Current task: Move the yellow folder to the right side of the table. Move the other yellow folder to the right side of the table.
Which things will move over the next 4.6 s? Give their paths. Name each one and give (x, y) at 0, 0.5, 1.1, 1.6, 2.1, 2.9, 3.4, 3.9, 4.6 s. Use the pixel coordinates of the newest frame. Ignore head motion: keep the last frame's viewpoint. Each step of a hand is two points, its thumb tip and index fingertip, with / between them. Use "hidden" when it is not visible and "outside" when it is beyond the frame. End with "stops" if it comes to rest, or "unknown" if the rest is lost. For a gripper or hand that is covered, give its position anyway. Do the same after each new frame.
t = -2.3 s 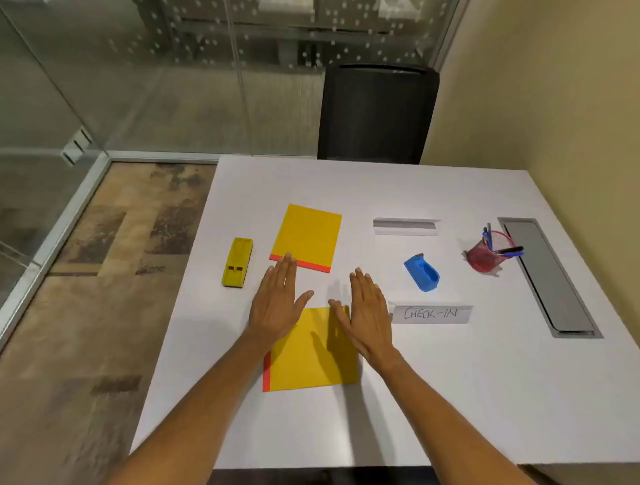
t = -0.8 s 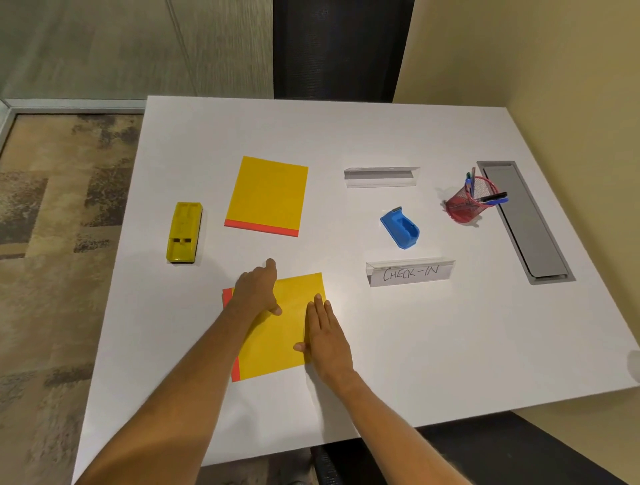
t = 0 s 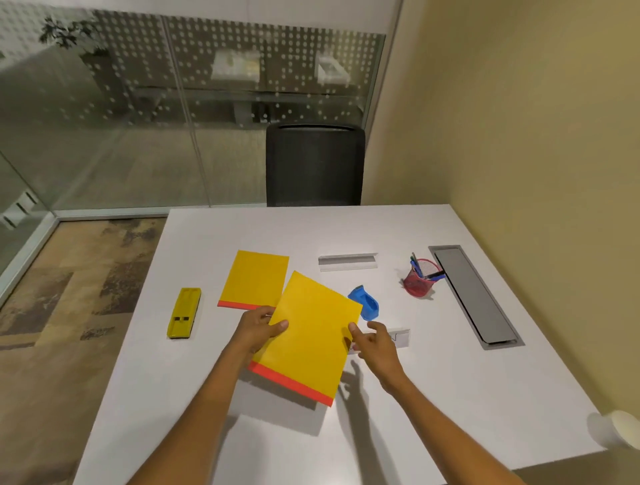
yellow folder with red edge: (307, 337) (447, 296) (537, 325) (530, 368) (524, 374) (528, 373) (532, 362) stops
left hand: (289, 324)/(283, 314) (428, 295)/(421, 294) (518, 321)/(508, 316) (516, 364)/(518, 359) (514, 369)/(518, 368) (527, 355)/(512, 350) (562, 311)/(524, 292) (522, 285)/(485, 254) (373, 284)/(332, 253)
right hand: (354, 323)/(368, 322) (483, 288)/(487, 282) (577, 322)/(573, 310) (570, 366)/(557, 354) (567, 375)/(563, 370) (566, 350)/(569, 339) (591, 309)/(586, 288) (546, 282)/(550, 254) (399, 290)/(418, 246)

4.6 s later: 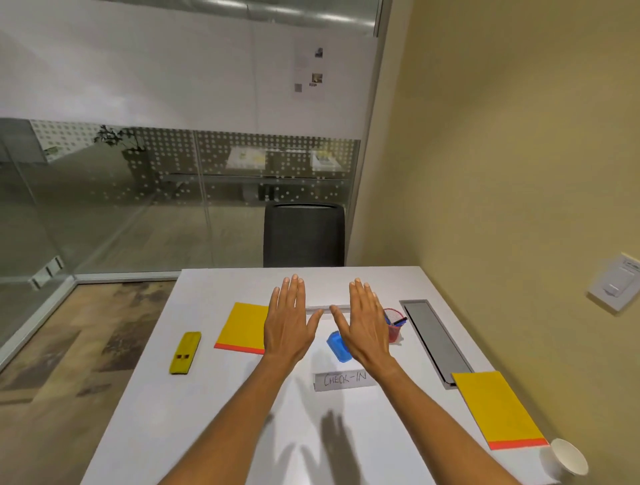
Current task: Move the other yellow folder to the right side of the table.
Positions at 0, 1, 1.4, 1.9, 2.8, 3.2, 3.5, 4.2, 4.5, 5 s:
yellow folder with red edge: (246, 328) (246, 328) (246, 328) (246, 328) (248, 329) (246, 333) (246, 332) (266, 328) (300, 333) (375, 353)
left hand: (319, 307)/(296, 290) (229, 311)/(216, 298) (221, 316)/(213, 311) (234, 321)/(226, 310) (238, 329)/(227, 318) (234, 323)/(227, 323) (233, 323)/(228, 320) (248, 321)/(241, 319) (280, 327)/(270, 324) (356, 343)/(344, 339)
right hand: (331, 307)/(351, 282) (243, 311)/(266, 291) (236, 314)/(257, 300) (242, 324)/(261, 314) (245, 335)/(263, 327) (247, 342)/(263, 328) (253, 329)/(270, 317) (288, 323)/(295, 317) (324, 330)/(329, 321) (407, 352)/(410, 342)

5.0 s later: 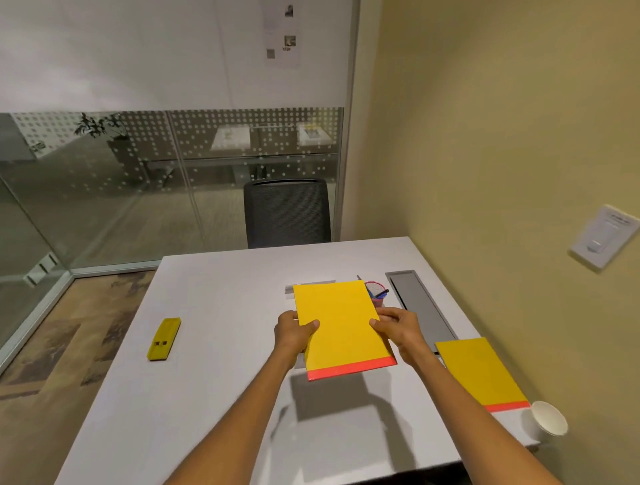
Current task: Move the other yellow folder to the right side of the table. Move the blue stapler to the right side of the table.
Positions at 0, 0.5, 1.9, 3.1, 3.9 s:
yellow folder with red edge: (342, 328) (408, 331) (481, 368) (481, 374) (481, 374)
left hand: (319, 319)/(308, 316) (384, 320)/(372, 317) (458, 375)/(469, 369) (458, 389)/(469, 377) (430, 344)/(417, 331)
right hand: (373, 326)/(377, 315) (441, 330)/(445, 319) (507, 371)/(504, 359) (510, 382)/(508, 377) (458, 333)/(461, 320)

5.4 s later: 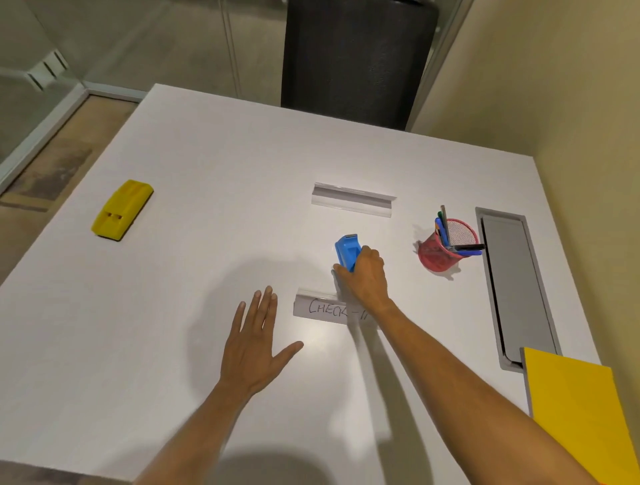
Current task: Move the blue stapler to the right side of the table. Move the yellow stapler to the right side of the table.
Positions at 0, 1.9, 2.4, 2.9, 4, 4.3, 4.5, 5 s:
blue stapler: (349, 254) hidden hidden (568, 336) stops

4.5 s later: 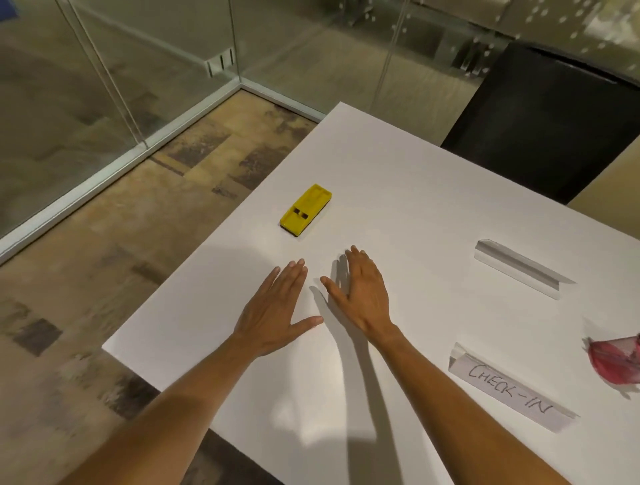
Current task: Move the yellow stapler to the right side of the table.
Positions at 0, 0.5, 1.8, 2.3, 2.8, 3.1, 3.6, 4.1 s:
yellow stapler: (305, 209) (305, 209) (379, 236) (511, 289) outside outside outside outside
left hand: (319, 314)/(304, 267) (302, 308)/(285, 263) (354, 320)/(332, 266) (487, 362)/(460, 293) outside/(619, 368) outside outside outside
right hand: (325, 277)/(349, 251) (285, 224)/(308, 200) (375, 253)/(372, 232) (511, 315)/(510, 288) outside outside outside outside

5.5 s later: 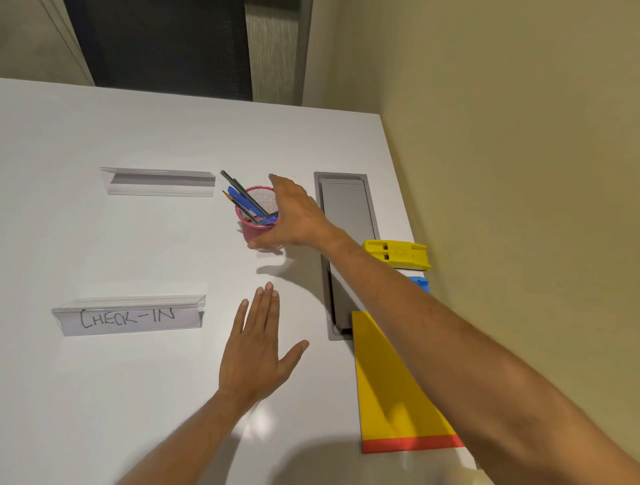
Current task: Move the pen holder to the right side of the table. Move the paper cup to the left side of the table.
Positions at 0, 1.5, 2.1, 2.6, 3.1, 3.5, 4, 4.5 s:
red mesh pen holder with pens: (258, 215) (392, 208) stops
white paper cup: (470, 478) (470, 478) (470, 478) (470, 478) outside (411, 477) outside outside
left hand: (303, 338)/(271, 292) (302, 341)/(273, 294) (320, 359)/(284, 308) outside/(364, 397) outside/(401, 431) outside/(335, 435) outside/(100, 451) outside
right hand: (250, 245)/(273, 180) (382, 207)/(416, 171) (430, 321)/(466, 280) (475, 467)/(512, 416) outside/(502, 479) outside/(436, 456) outside/(184, 482) outside

